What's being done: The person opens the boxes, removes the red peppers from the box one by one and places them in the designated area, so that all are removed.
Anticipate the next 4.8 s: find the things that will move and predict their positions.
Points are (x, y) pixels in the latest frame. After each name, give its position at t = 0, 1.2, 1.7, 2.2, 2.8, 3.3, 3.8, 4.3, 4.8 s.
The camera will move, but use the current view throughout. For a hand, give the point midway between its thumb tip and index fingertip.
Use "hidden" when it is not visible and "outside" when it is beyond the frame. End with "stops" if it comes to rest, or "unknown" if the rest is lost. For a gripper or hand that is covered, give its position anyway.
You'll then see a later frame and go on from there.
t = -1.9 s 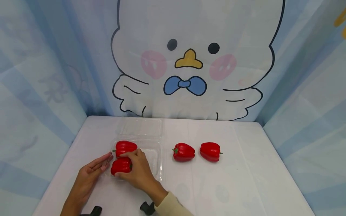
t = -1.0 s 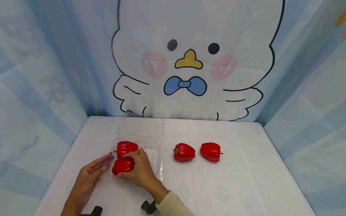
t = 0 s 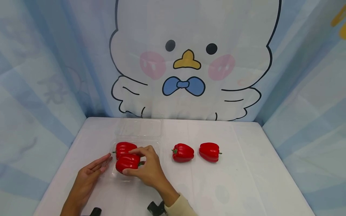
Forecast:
red bell pepper: (128, 163) (151, 164) (160, 163) (169, 163) (177, 166) (182, 169) (184, 171) (183, 173) (182, 173)
right hand: (128, 159) (152, 160) (162, 159) (171, 159) (179, 162) (183, 164) (184, 166) (185, 167) (180, 157)

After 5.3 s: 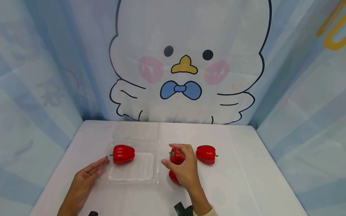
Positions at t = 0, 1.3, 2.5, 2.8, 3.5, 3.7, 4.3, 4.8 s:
right hand: (167, 151) (141, 148) (140, 153) (142, 154) (125, 153) (123, 153) stops

